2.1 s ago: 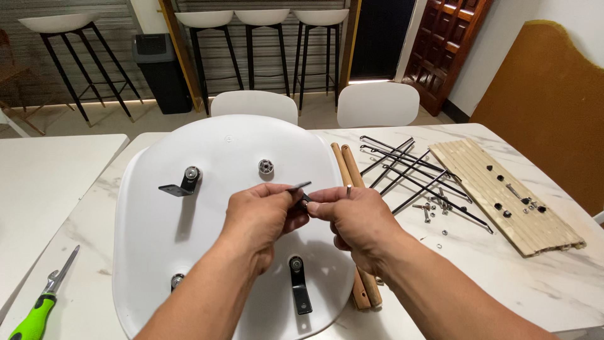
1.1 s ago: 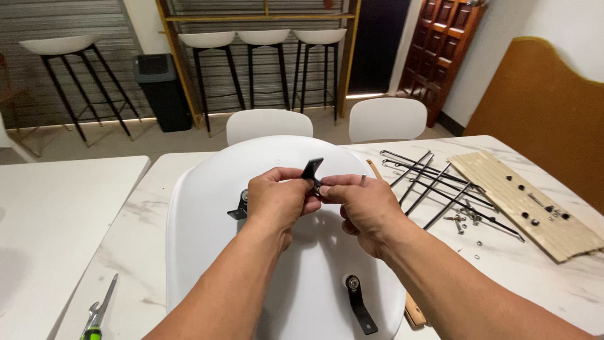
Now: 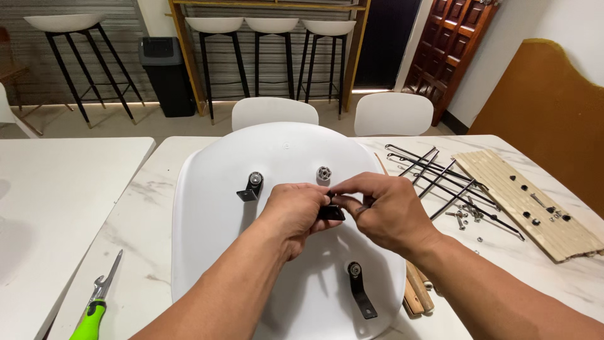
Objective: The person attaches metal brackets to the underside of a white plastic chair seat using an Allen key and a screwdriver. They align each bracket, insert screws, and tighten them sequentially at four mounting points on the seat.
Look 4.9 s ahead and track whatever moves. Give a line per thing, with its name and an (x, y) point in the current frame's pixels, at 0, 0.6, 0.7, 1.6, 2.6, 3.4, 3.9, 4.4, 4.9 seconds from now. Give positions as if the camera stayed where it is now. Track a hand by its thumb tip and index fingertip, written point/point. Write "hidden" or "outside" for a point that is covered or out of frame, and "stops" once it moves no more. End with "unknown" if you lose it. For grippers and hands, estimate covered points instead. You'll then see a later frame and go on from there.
black metal angle bracket: (331, 209) (331, 180) (334, 180) (334, 178) (335, 183) stops
silver Allen key: hidden hidden hidden hidden hidden hidden hidden (349, 167) (332, 166)
left hand: (324, 197)/(333, 193) (326, 178)/(325, 178) (324, 175)/(324, 176) (323, 179)/(320, 180) (327, 176)/(322, 174) (325, 179)/(325, 176) (326, 177)/(326, 171) stops
right hand: (338, 203)/(333, 191) (336, 176)/(335, 177) (334, 173)/(333, 176) (332, 173)/(333, 175) (329, 174)/(332, 172) (327, 173)/(330, 171) (330, 170)/(336, 174) (353, 172)/(354, 176) (337, 167)/(349, 163)

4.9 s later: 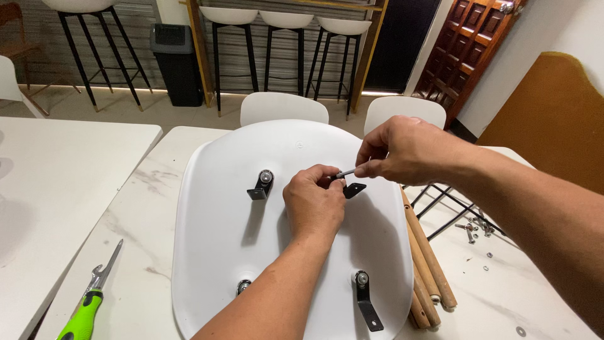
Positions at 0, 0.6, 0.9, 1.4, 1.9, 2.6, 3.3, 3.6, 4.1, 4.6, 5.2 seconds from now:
silver Allen key: (347, 173) (346, 176) (348, 171) (452, 270) (454, 276) (457, 286) stops
green-handled screwdriver: (92, 298) (92, 298) (92, 298) (92, 298) (92, 298) (92, 298) outside outside (428, 188) (410, 181) (404, 177)
left hand: (341, 182)/(342, 179) (341, 181)/(342, 178) (341, 182)/(341, 177) (338, 182)/(336, 174) (337, 182)/(333, 176) (334, 185)/(337, 181) (334, 194)/(340, 188) (333, 188)/(338, 184) (335, 185)/(337, 180) stops
right hand: (351, 174)/(362, 170) (356, 178)/(362, 173) (355, 174)/(362, 167) (468, 277)/(460, 280) (417, 276)/(412, 268) outside outside outside (436, 200)/(443, 177) (417, 186)/(423, 171) (423, 192)/(416, 169)

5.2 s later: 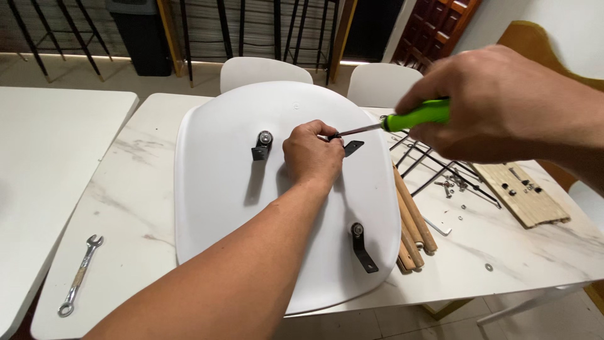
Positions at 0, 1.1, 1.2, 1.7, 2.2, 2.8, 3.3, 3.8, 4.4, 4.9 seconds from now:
green-handled screwdriver: (411, 117) (398, 90) (396, 93) (397, 109) (398, 109) (401, 100) (397, 108) (396, 103) stops
right hand: (423, 134)/(415, 115) (417, 78)/(420, 57) (412, 68)/(424, 67) (420, 106)/(432, 99) (407, 114)/(421, 94) (418, 119)/(430, 103) (410, 109)/(444, 108) (397, 111)/(422, 94) (415, 125)/(435, 72) (409, 100)/(459, 93)

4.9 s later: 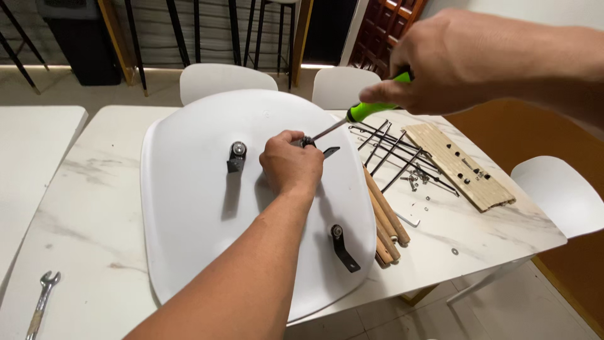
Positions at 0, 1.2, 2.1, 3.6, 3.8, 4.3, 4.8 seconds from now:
green-handled screwdriver: (369, 107) (377, 120) (371, 117) (366, 110) (362, 109) (364, 109) (369, 122)
right hand: (377, 105)/(421, 96) (368, 108)/(392, 119) (395, 128)/(399, 112) (387, 123)/(383, 90) (371, 99)/(407, 108) (368, 124)/(370, 111) (365, 115)/(379, 119)

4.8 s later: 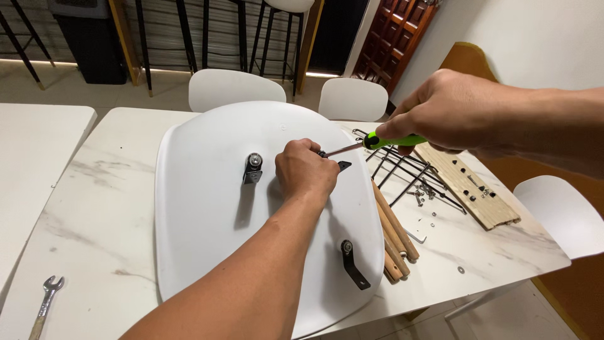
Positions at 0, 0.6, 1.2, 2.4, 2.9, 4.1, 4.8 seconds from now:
black metal angle bracket: (352, 265) (352, 265) (352, 265) (352, 265) (352, 265) (352, 265) (346, 251)
black metal angle bracket: hidden hidden hidden hidden hidden (253, 284) (242, 270)
green-handled screwdriver: (386, 140) (380, 148) (391, 144) (437, 126) (488, 249) (494, 250) (494, 250)
left hand: (325, 164)/(321, 152) (327, 164)/(322, 151) (328, 163)/(323, 152) (323, 167)/(319, 147) (333, 176)/(324, 155) (258, 179)/(243, 176) (249, 281)/(225, 293)
right hand: (383, 132)/(395, 136) (386, 158)/(395, 151) (382, 156)/(389, 148) (435, 133)/(438, 128) (487, 262)/(490, 245) (432, 240)/(435, 218) (343, 272)/(350, 255)

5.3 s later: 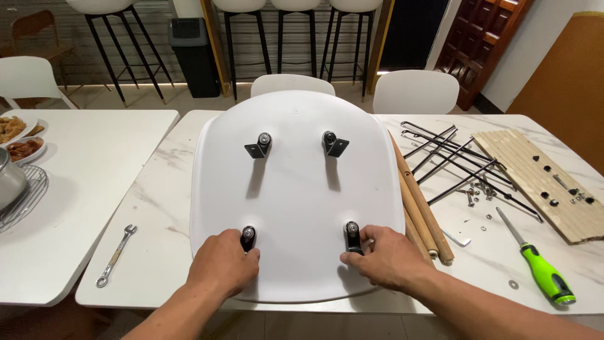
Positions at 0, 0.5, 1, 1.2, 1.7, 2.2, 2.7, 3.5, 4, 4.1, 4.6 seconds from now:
black metal angle bracket: (353, 240) (350, 240) (355, 250) (352, 243) (352, 244) (365, 240) (358, 223) stops
black metal angle bracket: (248, 240) (245, 242) (245, 254) (244, 253) (246, 245) (247, 241) (243, 237) (227, 224) (240, 214) (241, 214) (249, 217)
left hand: (253, 252)/(239, 261) (257, 248)/(247, 277) (242, 239)/(231, 261) (254, 249)/(239, 261) (257, 261)/(243, 271) (238, 257)/(243, 252) (235, 236)/(230, 243) (248, 222)/(239, 235) (256, 222)/(246, 226) (257, 223)/(246, 225) (259, 227)/(248, 219)
right hand: (345, 257)/(360, 253) (339, 255)/(352, 265) (379, 250)/(376, 266) (346, 261)/(360, 267) (344, 264)/(355, 272) (374, 263)/(370, 258) (368, 220)/(366, 226) (351, 219)/(354, 223) (351, 220)/(352, 221) (351, 220)/(352, 221) (354, 219)/(356, 222)

